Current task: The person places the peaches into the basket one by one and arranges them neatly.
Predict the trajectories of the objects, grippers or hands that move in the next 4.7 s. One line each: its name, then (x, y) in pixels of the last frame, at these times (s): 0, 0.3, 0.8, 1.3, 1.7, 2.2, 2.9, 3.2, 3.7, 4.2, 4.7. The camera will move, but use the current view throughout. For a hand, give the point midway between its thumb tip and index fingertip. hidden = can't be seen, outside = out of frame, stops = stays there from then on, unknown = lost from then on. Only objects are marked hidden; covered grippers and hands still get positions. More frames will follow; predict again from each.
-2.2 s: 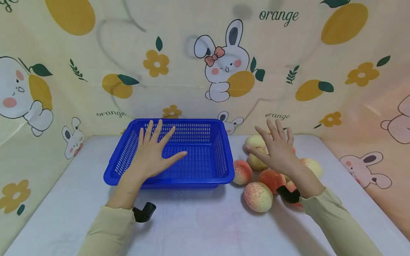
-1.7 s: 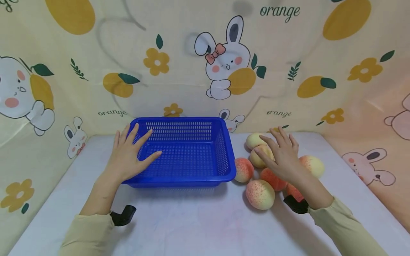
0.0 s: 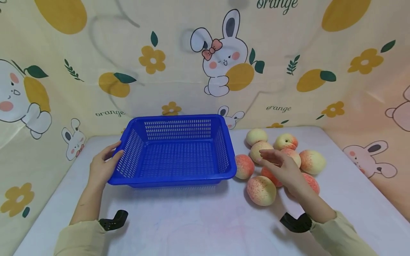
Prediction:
pink and yellow peach: (261, 191) (261, 191) (261, 191) (262, 197) (259, 187) (255, 171) (246, 150) (235, 139) (217, 134) (209, 126) (205, 127)
right hand: (263, 156) (263, 161) (261, 175) (260, 187) (258, 177) (254, 160) (246, 140) (235, 129) (219, 125) (209, 117) (207, 119)

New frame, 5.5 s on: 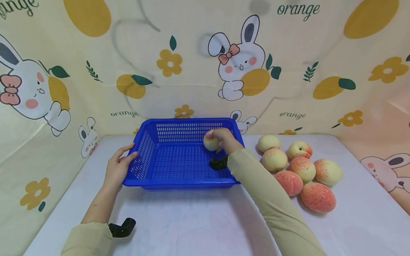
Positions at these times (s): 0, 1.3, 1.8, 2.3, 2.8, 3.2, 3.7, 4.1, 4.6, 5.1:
red and yellow peach: (260, 176) (260, 176) (260, 176) (260, 176) (260, 176) (260, 176) (260, 176) (260, 177) (263, 171) (267, 159)
right hand: (214, 135) (219, 127) (232, 128) (247, 135) (254, 145) (256, 153) (256, 162) (256, 165) (260, 158) (268, 146)

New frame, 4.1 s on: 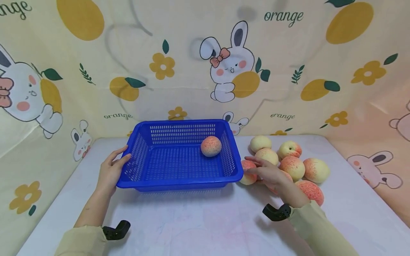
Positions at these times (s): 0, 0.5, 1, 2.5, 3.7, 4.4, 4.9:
red and yellow peach: (249, 173) (251, 167) (255, 155) (218, 137) (195, 138) (188, 141) (188, 144)
right hand: (248, 164) (252, 158) (258, 145) (221, 129) (198, 129) (190, 133) (188, 136)

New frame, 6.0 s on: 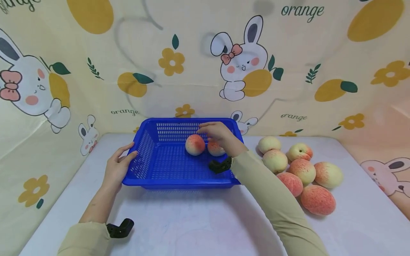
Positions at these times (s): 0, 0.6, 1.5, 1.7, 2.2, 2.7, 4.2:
right hand: (202, 129) (223, 124) (254, 123) (262, 124) (272, 126) (276, 131) (265, 137)

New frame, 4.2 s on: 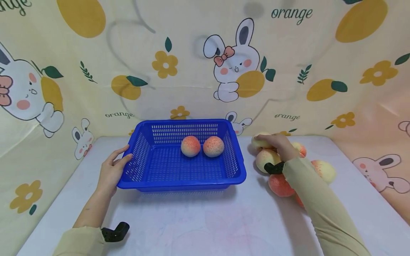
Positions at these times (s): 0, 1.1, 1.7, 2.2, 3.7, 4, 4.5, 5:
pale yellow blushed peach: (262, 142) (248, 119) (231, 120) (217, 127) (197, 150) (197, 153) (196, 160) (197, 160)
right hand: (259, 137) (252, 113) (234, 115) (221, 123) (200, 147) (201, 151) (201, 154) (209, 147)

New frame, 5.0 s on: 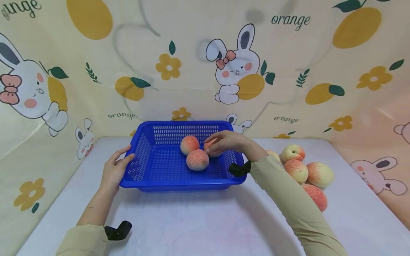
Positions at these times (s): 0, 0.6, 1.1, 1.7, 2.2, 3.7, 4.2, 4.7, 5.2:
pale yellow blushed peach: (272, 157) (272, 157) (272, 157) (272, 157) (272, 157) (254, 143) (244, 138) (224, 139) (216, 144)
right hand: (210, 147) (232, 137) (251, 137) (264, 142) (267, 147) (258, 135) (248, 131) (230, 133) (222, 139)

